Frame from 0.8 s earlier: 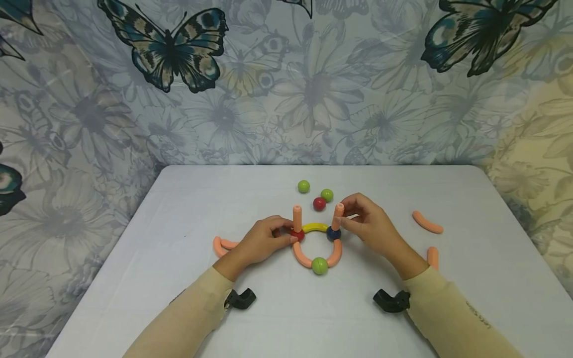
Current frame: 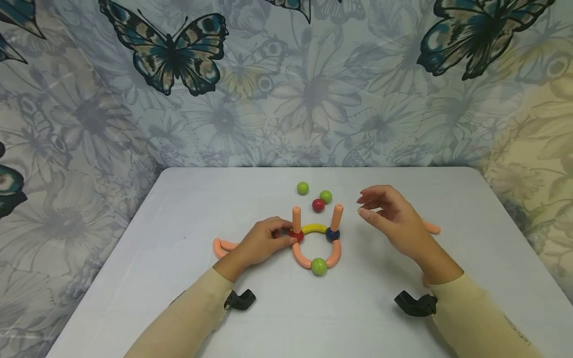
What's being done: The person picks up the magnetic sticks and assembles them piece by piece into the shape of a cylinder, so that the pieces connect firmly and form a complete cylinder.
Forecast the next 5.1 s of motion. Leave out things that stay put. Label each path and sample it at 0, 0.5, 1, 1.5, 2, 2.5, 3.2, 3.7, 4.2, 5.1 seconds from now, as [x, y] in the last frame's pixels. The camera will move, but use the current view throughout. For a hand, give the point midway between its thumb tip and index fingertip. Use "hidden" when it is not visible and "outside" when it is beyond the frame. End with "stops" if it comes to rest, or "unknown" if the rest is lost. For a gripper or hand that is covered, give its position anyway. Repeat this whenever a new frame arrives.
straight peach magnetic stick: [425, 280] [425, 280] [425, 280] [425, 280] [432, 269] [444, 255] [427, 252] [380, 246] [347, 239] [321, 250]
right hand: [371, 204] [429, 214] [472, 227] [455, 235] [436, 247] [439, 250] [429, 249] [392, 235] [357, 231] [324, 248]

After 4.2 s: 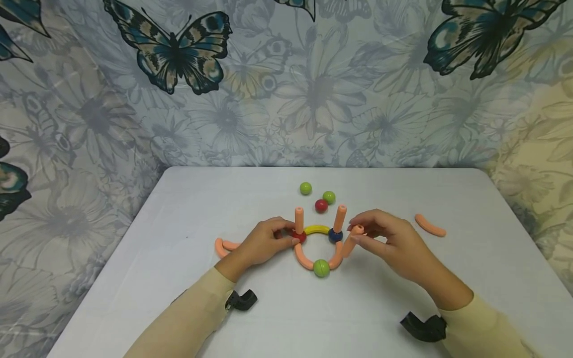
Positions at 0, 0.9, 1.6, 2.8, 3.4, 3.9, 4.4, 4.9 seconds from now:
straight peach magnetic stick: [351, 242] [324, 252] stops
right hand: [361, 233] [326, 250] [326, 252] [331, 253] [346, 234] [371, 193] [344, 192] [334, 198]

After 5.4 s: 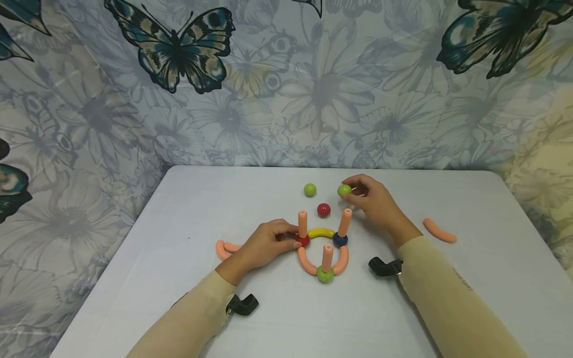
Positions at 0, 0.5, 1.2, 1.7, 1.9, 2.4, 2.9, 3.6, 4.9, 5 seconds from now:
green magnetic ball: [345, 191] [329, 189] [304, 205] stops
red magnetic ball: [324, 210] [324, 210] [324, 210] [324, 210] [324, 210] [324, 210] [324, 210] [324, 210] [338, 200] [345, 198]
right hand: [350, 190] [336, 190] [310, 207] [311, 209] [310, 209] [311, 201] [327, 184] [344, 185] [345, 197] [352, 195]

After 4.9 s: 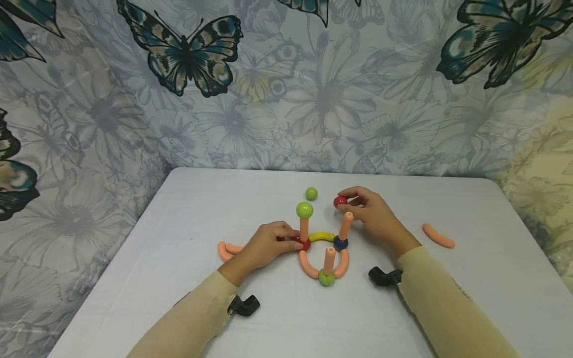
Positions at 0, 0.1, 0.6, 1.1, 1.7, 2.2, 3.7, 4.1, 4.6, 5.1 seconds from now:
red magnetic ball: [340, 203] [347, 201] [370, 190] [357, 203] [354, 209] stops
green magnetic ball: [312, 194] [312, 194] [312, 194] [312, 194] [312, 194] [312, 194] [312, 194] [312, 194] [313, 195] [323, 201]
right hand: [347, 201] [353, 198] [378, 189] [365, 203] [360, 208] [359, 209] [350, 192] [327, 193] [319, 197] [327, 200]

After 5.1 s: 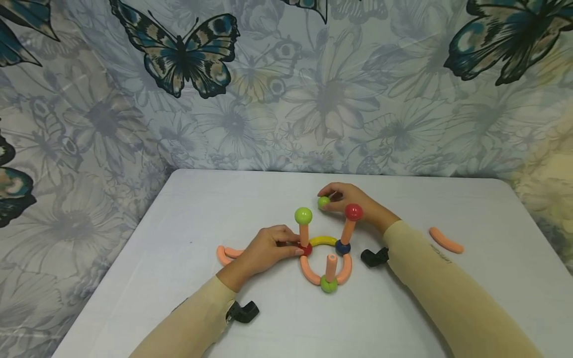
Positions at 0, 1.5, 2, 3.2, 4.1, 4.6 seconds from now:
green magnetic ball: [324, 203] [386, 203] [351, 238] [336, 248] stops
right hand: [329, 202] [395, 203] [359, 243] [341, 252] [347, 250] [383, 209]

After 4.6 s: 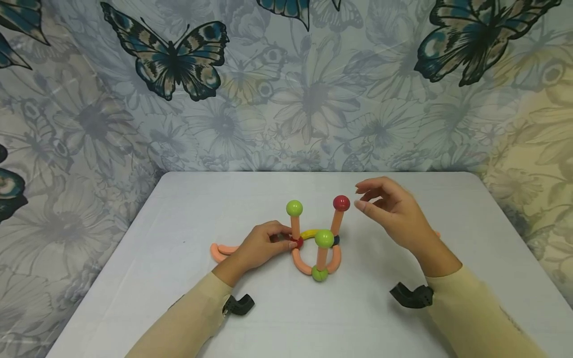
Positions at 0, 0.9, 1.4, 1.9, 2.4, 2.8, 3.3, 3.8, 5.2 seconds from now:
curved peach magnetic stick: [227, 250] [227, 250] [227, 250] [227, 250] [227, 250] [235, 247] [238, 220] [252, 228] [282, 240]
left hand: [304, 241] [304, 240] [303, 241] [294, 226] [259, 211] [251, 243] [250, 219] [266, 220] [293, 236]
right hand: [365, 198] [344, 205] [345, 205] [350, 203] [371, 196] [358, 217] [340, 230] [332, 238] [330, 243]

